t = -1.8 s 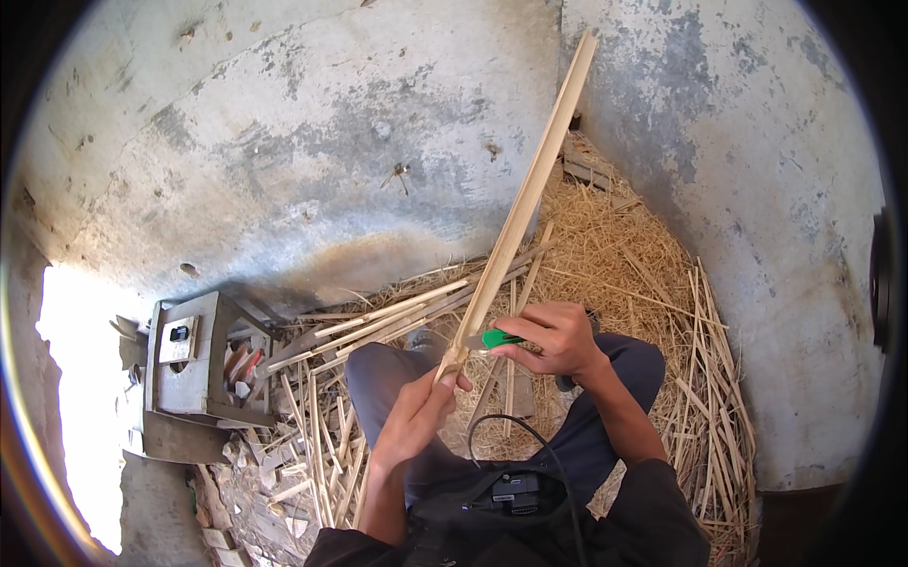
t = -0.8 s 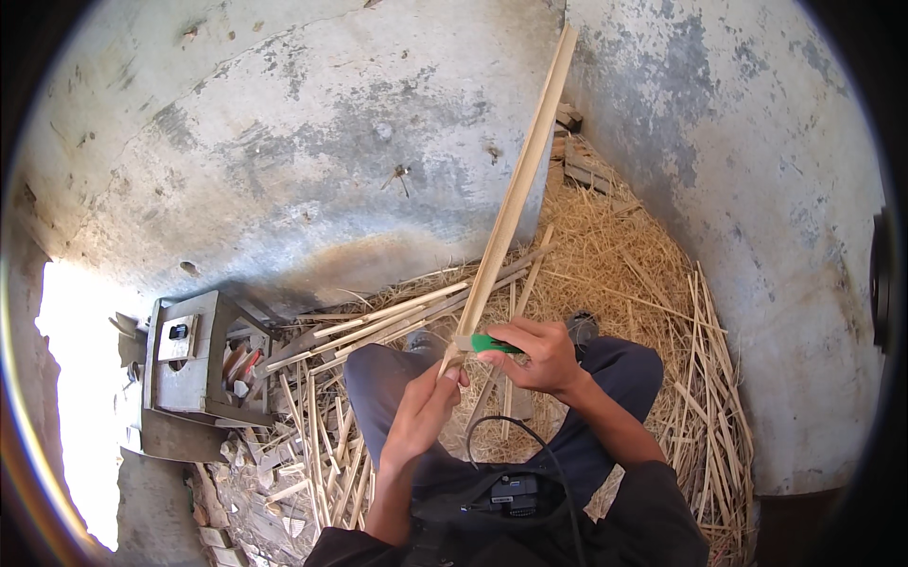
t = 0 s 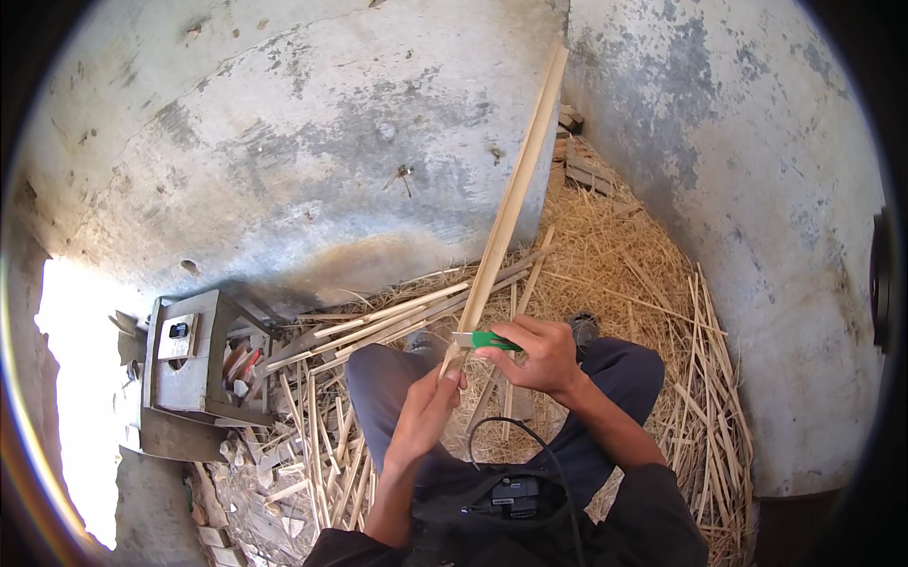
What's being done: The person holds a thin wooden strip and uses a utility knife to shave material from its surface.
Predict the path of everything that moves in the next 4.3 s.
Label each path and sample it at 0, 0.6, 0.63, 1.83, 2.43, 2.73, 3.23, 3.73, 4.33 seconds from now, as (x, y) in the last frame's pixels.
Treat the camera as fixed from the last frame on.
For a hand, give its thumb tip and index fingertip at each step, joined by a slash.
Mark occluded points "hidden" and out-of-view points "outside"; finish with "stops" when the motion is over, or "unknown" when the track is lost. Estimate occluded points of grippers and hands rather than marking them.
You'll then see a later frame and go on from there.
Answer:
long wooden strip: (505, 227) (521, 240) (522, 244) (507, 288) (514, 302) (508, 297) (524, 280) (531, 248) (529, 224)
green utility knife: (492, 340) (517, 310) (522, 303) (540, 276) (579, 224) (573, 246) (578, 249) (533, 314) (496, 364)
left hand: (452, 372)/(462, 388) (455, 379)/(464, 397) (457, 385)/(465, 401) (437, 417)/(443, 431) (434, 435)/(439, 449) (429, 428)/(429, 435) (450, 407)/(441, 394) (468, 388)/(462, 369) (470, 381)/(472, 359)
right hand: (482, 351)/(493, 331) (491, 334)/(505, 315) (498, 322)/(512, 305) (526, 281)/(540, 272) (565, 223)/(574, 223) (556, 234)/(540, 239) (554, 241)/(535, 235) (523, 322)/(517, 306) (482, 382)/(489, 354)

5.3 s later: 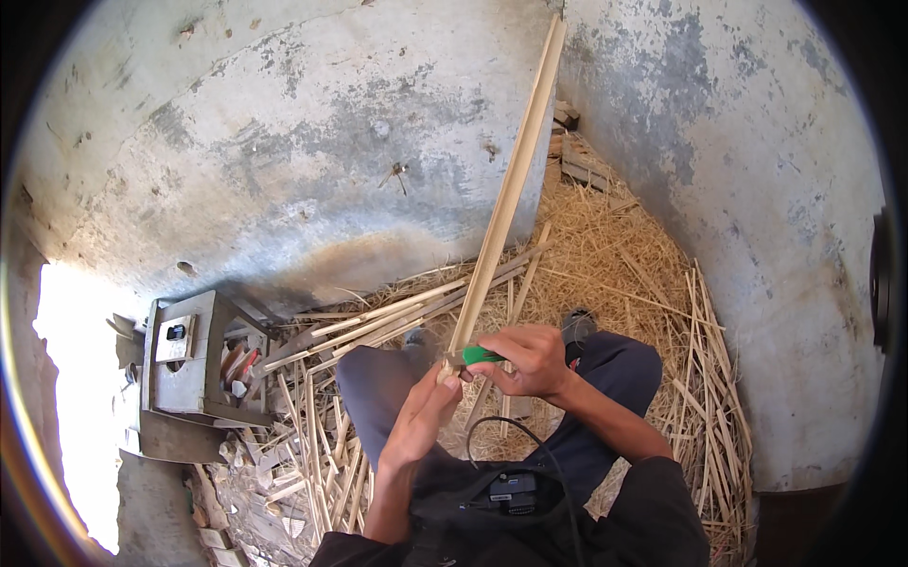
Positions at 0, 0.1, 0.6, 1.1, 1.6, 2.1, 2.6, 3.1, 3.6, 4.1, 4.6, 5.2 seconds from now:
long wooden strip: (504, 215) (504, 216) (503, 218) (510, 230) (506, 251) (517, 284) (526, 294) (526, 304) (520, 307) (522, 290) (524, 292) (517, 277)
green utility knife: (481, 354) (479, 354) (482, 347) (498, 327) (507, 313) (566, 250) (585, 241) (591, 255) (580, 256) (587, 255) (594, 261) (562, 300)
left hand: (453, 378)/(469, 373) (452, 378)/(468, 375) (450, 380)/(465, 382) (453, 386)/(468, 387) (449, 400)/(464, 402) (444, 427)/(454, 433) (434, 426)/(436, 437) (449, 402)/(470, 408) (468, 373)/(482, 396) (460, 370)/(473, 392) (461, 372)/(472, 398) (457, 384)/(476, 389)
right hand: (469, 371)/(479, 344) (467, 371)/(478, 344) (468, 361)/(482, 340) (481, 339)/(495, 319) (492, 323)/(505, 307) (552, 245)/(559, 242) (578, 234)/(561, 236) (559, 249)/(550, 242) (553, 258)/(540, 244) (560, 278)/(576, 256) (563, 294)/(570, 269) (557, 310)/(547, 295)

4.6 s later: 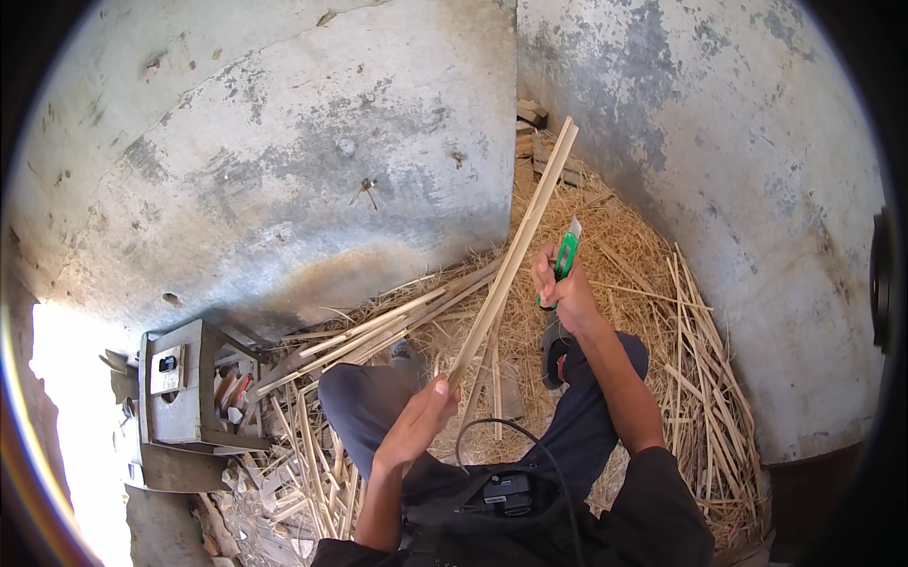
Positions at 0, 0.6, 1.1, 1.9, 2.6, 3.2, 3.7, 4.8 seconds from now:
long wooden strip: (497, 295) (487, 280) (503, 282) (498, 289) (486, 298) (485, 304) (487, 315) (491, 332)
green utility knife: (565, 257) (533, 299) (507, 345) (501, 351) (500, 339) (509, 322) (533, 292) (588, 220)
left hand: (441, 380)/(456, 404) (437, 391)/(458, 395) (452, 398)/(465, 391) (447, 399)/(461, 382) (440, 399)/(454, 388) (436, 404)/(451, 394) (433, 416)/(446, 407) (432, 436)/(438, 429)
right hand: (537, 293)/(541, 267) (528, 309)/(518, 295) (497, 359)/(496, 331) (487, 365)/(493, 335) (489, 351)/(497, 325) (498, 331)/(507, 308) (515, 304)/(524, 284) (581, 214)/(586, 209)

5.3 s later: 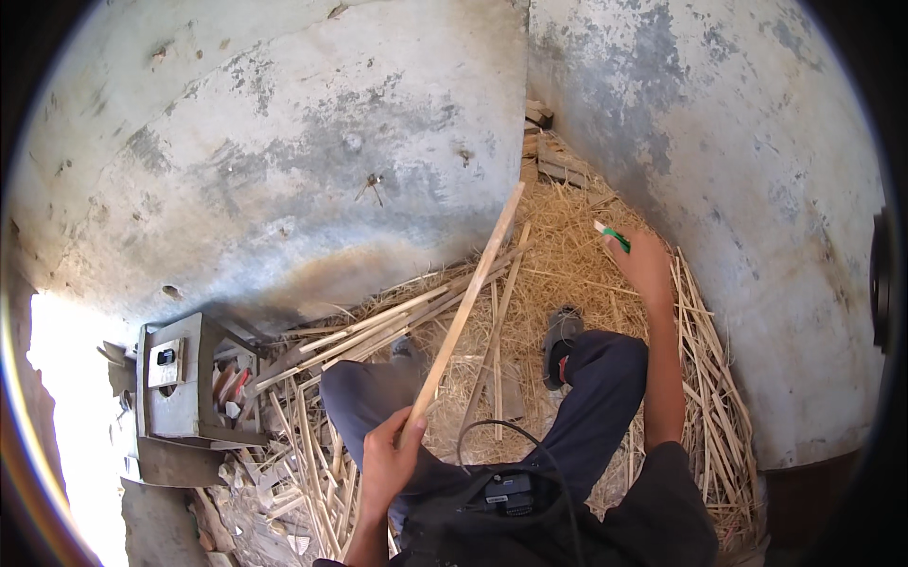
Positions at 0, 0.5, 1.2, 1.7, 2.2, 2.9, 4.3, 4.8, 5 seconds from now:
long wooden strip: (458, 323) (495, 311) (494, 295) (483, 284) (445, 267) (484, 257) (394, 243) (379, 240) (216, 232)
green utility knife: (614, 237) (541, 312) (535, 307) (511, 337) (513, 339) (493, 342) (495, 359) (483, 356) (483, 357)
left hand: (424, 420)/(418, 411) (449, 416)/(443, 402) (450, 402)/(447, 398) (446, 396)/(443, 390) (421, 373)/(424, 383) (445, 378)/(442, 380) (389, 355)/(396, 366) (362, 356)/(364, 364) (258, 349)/(256, 353)
right hand: (610, 240)/(618, 238) (502, 324)/(498, 312) (492, 322)/(488, 312) (474, 365)/(471, 359) (473, 362)/(465, 345) (454, 375)/(454, 367) (463, 385)/(463, 380) (460, 378)/(442, 359) (460, 381)/(439, 364)

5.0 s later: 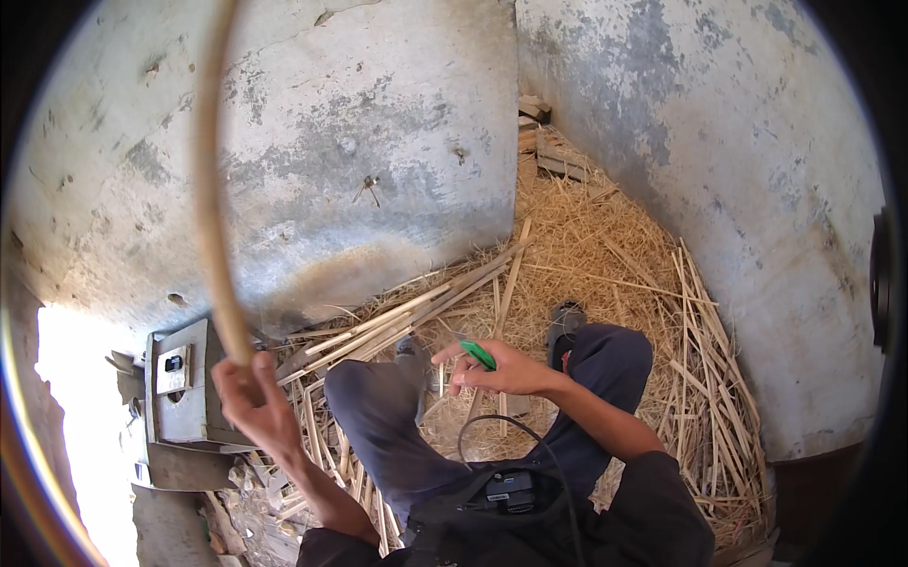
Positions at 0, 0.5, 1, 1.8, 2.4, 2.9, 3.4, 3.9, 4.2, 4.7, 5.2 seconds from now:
long wooden strip: (213, 241) (227, 395) (313, 384) (311, 383) (306, 377) (303, 368) (304, 355) (306, 335) (314, 320) (315, 320) (303, 335)
green utility knife: (480, 354) (484, 337) (444, 346) (453, 345) (445, 350) (445, 354) (449, 351) (448, 351) (457, 335) (469, 321) (472, 302)
left hand: (257, 353)/(255, 356) (176, 421)/(207, 435) (299, 358)/(339, 393) (309, 360)/(346, 395) (324, 354)/(354, 374) (327, 352)/(360, 366) (347, 343)/(377, 354) (376, 334)/(392, 356) (409, 337)/(402, 340) (384, 317)/(374, 315) (327, 319)/(327, 311)
right hand: (457, 379)/(436, 363) (452, 362)/(437, 341) (425, 371)/(414, 343) (424, 362)/(420, 358) (424, 378)/(425, 367) (425, 375)/(428, 363) (423, 375)/(420, 362) (424, 374)/(425, 363) (426, 355)/(430, 345) (440, 338)/(437, 339) (448, 307)/(448, 325)

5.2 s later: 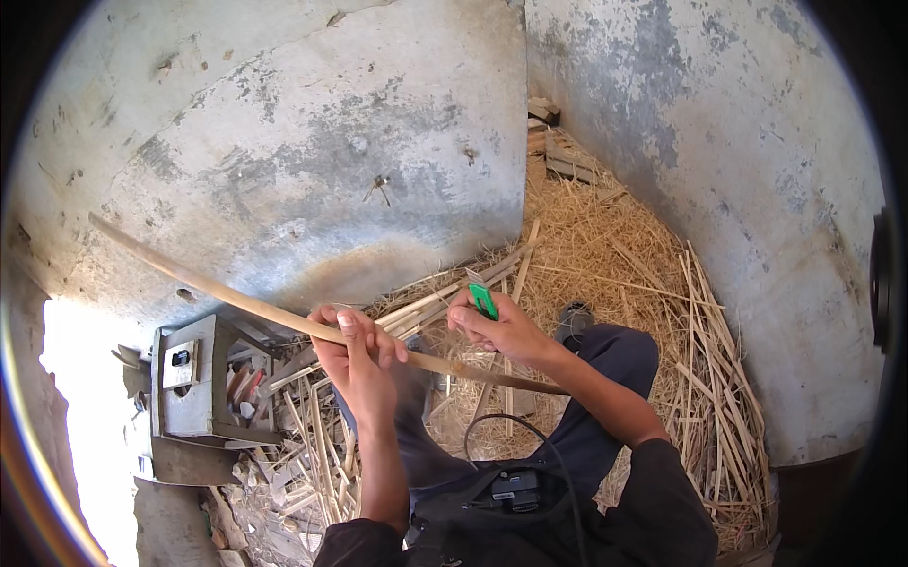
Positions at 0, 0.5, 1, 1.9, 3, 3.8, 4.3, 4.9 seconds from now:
long wooden strip: (315, 329) (309, 325) (295, 334) (468, 278) (504, 264) (491, 220) stops
green utility knife: (482, 299) (509, 275) (489, 305) (539, 261) (577, 240) (481, 354) (478, 361) (473, 360)
left hand: (339, 313)/(338, 306) (362, 321)/(339, 305) (317, 326)/(298, 304) (429, 387)/(434, 378) (432, 407)/(434, 388) (453, 381)/(452, 358) (452, 381)/(448, 351) (454, 385)/(457, 363)
right hand: (458, 304)/(458, 322) (477, 288)/(478, 265) (456, 324)/(444, 305) (500, 267)/(487, 247) (575, 216)/(560, 214) (474, 374)/(474, 342) (474, 378)/(473, 347) (468, 377)/(471, 349)

